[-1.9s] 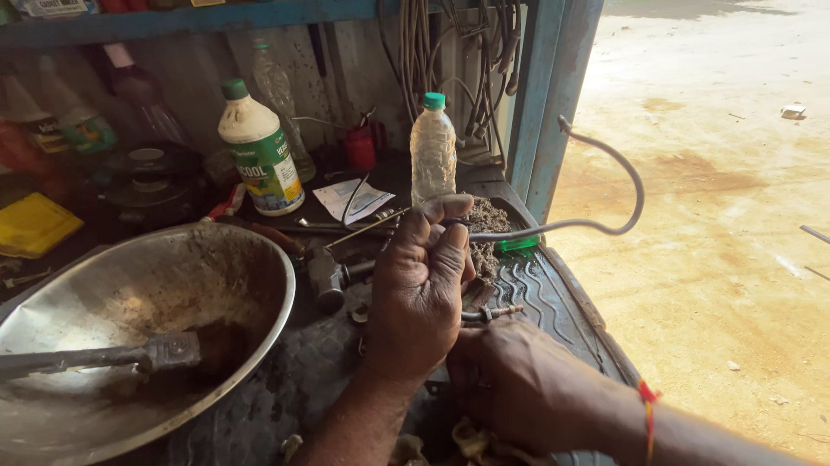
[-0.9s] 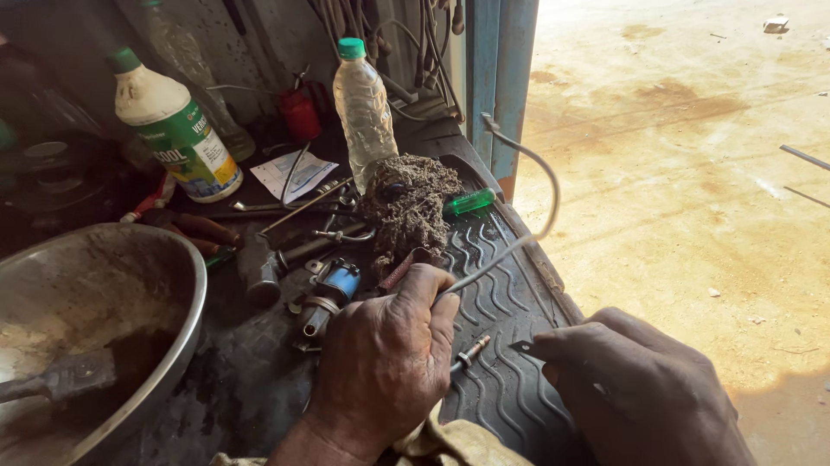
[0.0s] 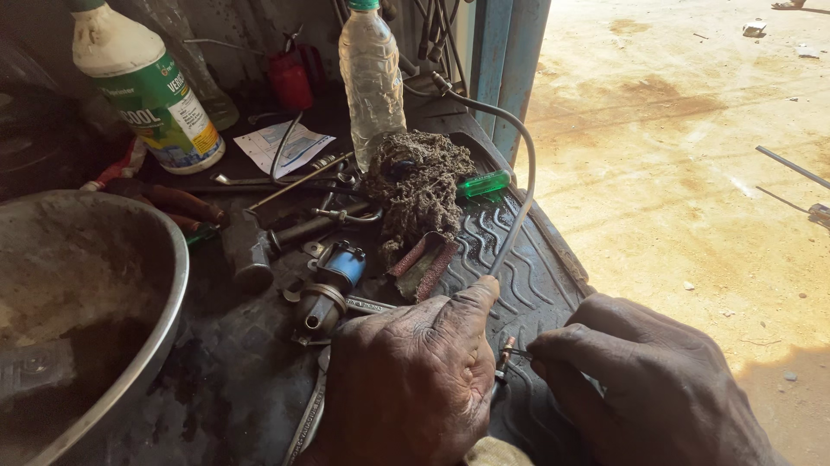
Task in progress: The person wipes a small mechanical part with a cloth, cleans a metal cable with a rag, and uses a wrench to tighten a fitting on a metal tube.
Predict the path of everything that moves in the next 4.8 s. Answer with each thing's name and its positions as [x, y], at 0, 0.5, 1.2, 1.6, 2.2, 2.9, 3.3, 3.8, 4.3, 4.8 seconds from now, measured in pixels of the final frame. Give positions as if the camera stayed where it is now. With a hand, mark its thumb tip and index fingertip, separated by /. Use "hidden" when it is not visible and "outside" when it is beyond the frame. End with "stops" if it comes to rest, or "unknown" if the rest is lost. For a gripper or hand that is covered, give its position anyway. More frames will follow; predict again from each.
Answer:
bent metal tube with end fittings: [514, 236] [518, 234] [527, 241] [513, 235] [501, 239] [523, 236] [518, 235] [497, 240] stops
left hand: [474, 330]/[487, 282] [486, 340]/[500, 285] [496, 353]/[507, 295] [478, 330]/[489, 285] [464, 317]/[473, 286] [474, 327]/[489, 287] [471, 327]/[485, 286] [450, 315]/[456, 283] stops

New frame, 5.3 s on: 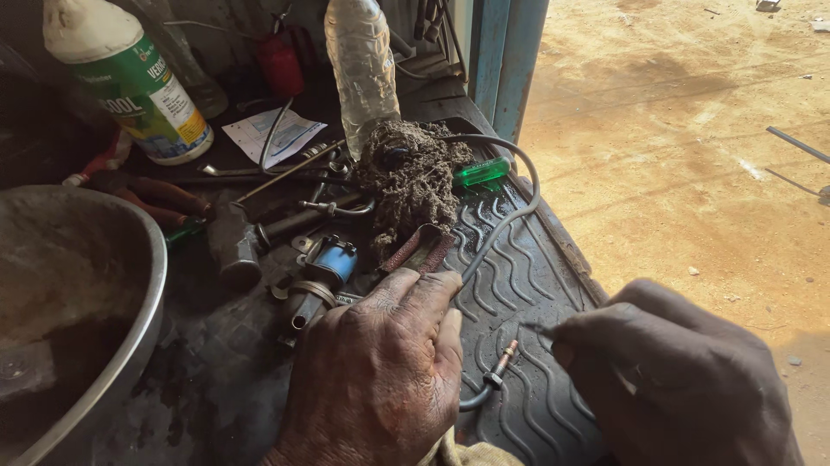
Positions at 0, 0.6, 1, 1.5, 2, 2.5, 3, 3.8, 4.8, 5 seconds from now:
bent metal tube with end fittings: [495, 233] [500, 231] [498, 230] [498, 232] [495, 233] [495, 232] [497, 231] [554, 233] [602, 262] [599, 261]
small flat metal blade: [538, 330] [532, 355] [530, 356] [530, 355] [524, 369] [520, 369] [521, 367] [526, 356] [539, 354] [538, 358]
left hand: [455, 322]/[449, 281] [509, 414]/[461, 261] [506, 417]/[454, 272] [510, 412]/[455, 270] [511, 413]/[457, 263] [506, 413]/[452, 269] [505, 416]/[454, 270] [499, 387]/[512, 263] [504, 368]/[551, 254] [509, 400]/[539, 267]
right hand: [564, 356]/[559, 345] [568, 379]/[553, 359] [561, 384]/[548, 363] [558, 381]/[545, 360] [550, 392]/[545, 369] [553, 388]/[544, 367] [546, 393]/[539, 371] [552, 381]/[539, 358] [554, 371]/[546, 359] [552, 365]/[527, 336]

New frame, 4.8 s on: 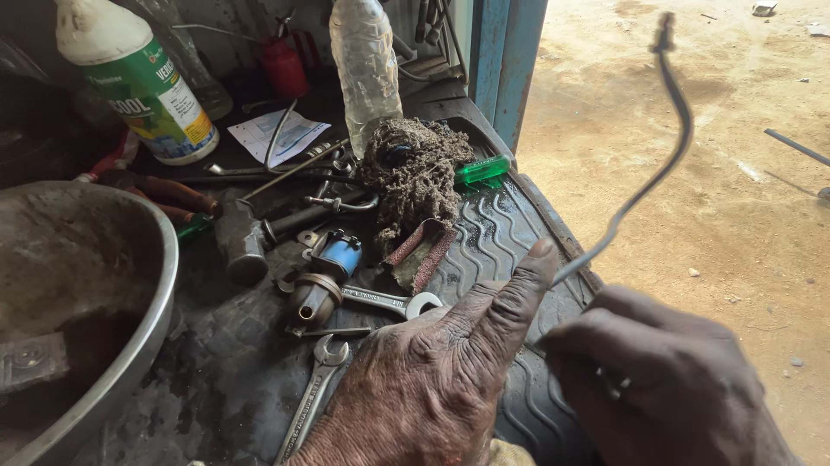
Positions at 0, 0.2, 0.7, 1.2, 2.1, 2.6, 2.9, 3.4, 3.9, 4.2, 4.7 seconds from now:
bent metal tube with end fittings: [594, 251] [591, 251] [590, 258] [585, 294] [520, 391] [538, 369] [528, 373] [525, 369] [524, 367] [524, 367] [530, 369]
small flat metal blade: [536, 346] [535, 350] [533, 359] [531, 369] hidden hidden hidden [611, 309] [594, 309] [588, 317] [589, 338]
left hand: [501, 356]/[545, 243] [506, 387]/[534, 257] [510, 385]/[549, 291] [472, 370]/[515, 309] [466, 277]/[475, 259] [557, 278]/[571, 262] [542, 288]/[565, 272] [542, 284]/[561, 276] [543, 284]/[558, 276] [544, 286]/[554, 278] [537, 291]/[556, 277]
right hand: [551, 362]/[542, 350] [548, 355]/[523, 327] [537, 355]/[500, 320] [570, 393]/[567, 372] [725, 430]/[717, 416] [736, 432]/[730, 421] [744, 389]/[742, 377] [651, 334]/[628, 306] [653, 344]/[624, 309] [648, 352]/[613, 307] [639, 361]/[594, 319]

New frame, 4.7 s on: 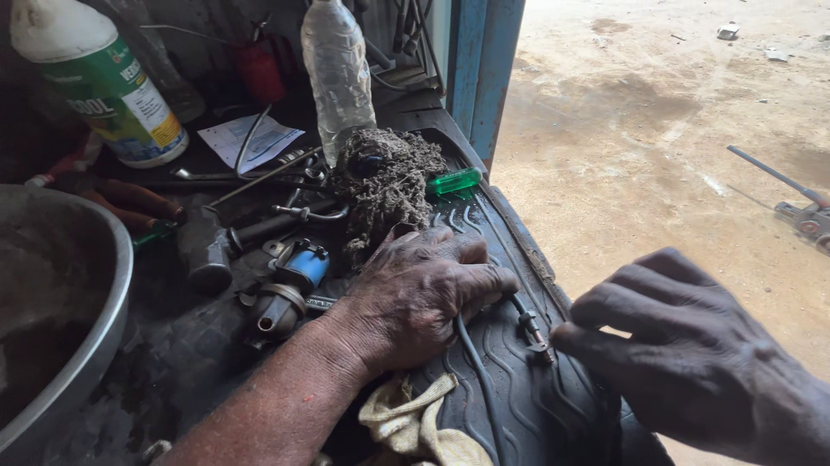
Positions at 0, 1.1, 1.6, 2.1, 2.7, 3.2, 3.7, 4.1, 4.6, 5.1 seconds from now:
small flat metal blade: [539, 347] [560, 322] [563, 326] [554, 319] [554, 327] [560, 332] [566, 336] [567, 334] [562, 325] [553, 318]
right hand: [587, 369]/[544, 328] [588, 334]/[577, 316] [585, 333]/[572, 315] [601, 342]/[571, 315] [605, 346]/[575, 323] [607, 351]/[578, 327] [615, 338]/[584, 326] [606, 342]/[575, 325] [593, 341]/[579, 323] [593, 338]/[574, 319]

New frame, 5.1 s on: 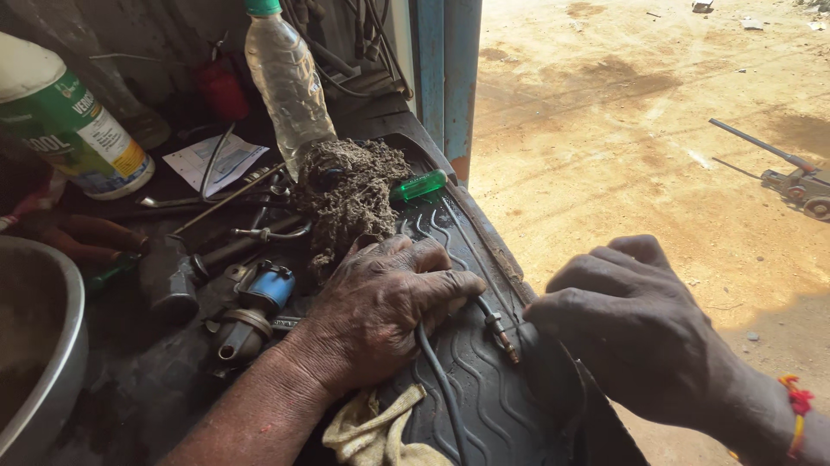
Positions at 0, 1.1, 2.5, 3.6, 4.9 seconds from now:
bent metal tube with end fittings: [445, 387] [434, 367] [477, 210] [337, 258] [380, 264]
small flat metal blade: [514, 325] [514, 338] hidden [413, 256] [387, 342]
stained pale yellow cloth: [377, 431] [377, 431] outside outside outside
left hand: [460, 306]/[481, 289] [433, 262]/[404, 293] [396, 251]/[386, 308] [322, 294]/[349, 334] [350, 412]/[317, 409]
right hand: [554, 342]/[534, 324] [552, 357]/[541, 336] outside [412, 271]/[414, 275] [401, 349]/[409, 337]

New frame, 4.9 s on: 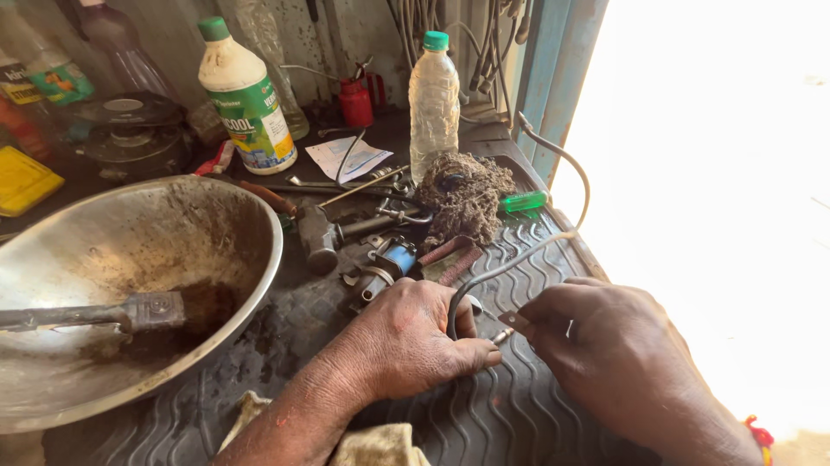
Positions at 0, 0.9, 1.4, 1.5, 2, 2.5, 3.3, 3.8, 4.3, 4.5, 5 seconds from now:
bent metal tube with end fittings: [529, 252] [552, 273] [557, 271] [559, 269] [554, 268] [527, 252] [518, 253] [513, 250] stops
left hand: [490, 361]/[457, 356] [492, 359]/[468, 358] [493, 358]/[465, 354] [492, 358]/[459, 350] [493, 356]/[462, 350] [489, 354]/[450, 353] [493, 352]/[443, 360] [490, 351]/[438, 343] [486, 346]/[440, 267] [489, 345]/[441, 276] [491, 346]/[441, 281]
right hand: [527, 326]/[529, 320] [530, 326]/[519, 317] [542, 330]/[539, 327] [546, 332]/[545, 332] [531, 331]/[533, 330] [524, 330]/[528, 329] [532, 328]/[536, 332] stops

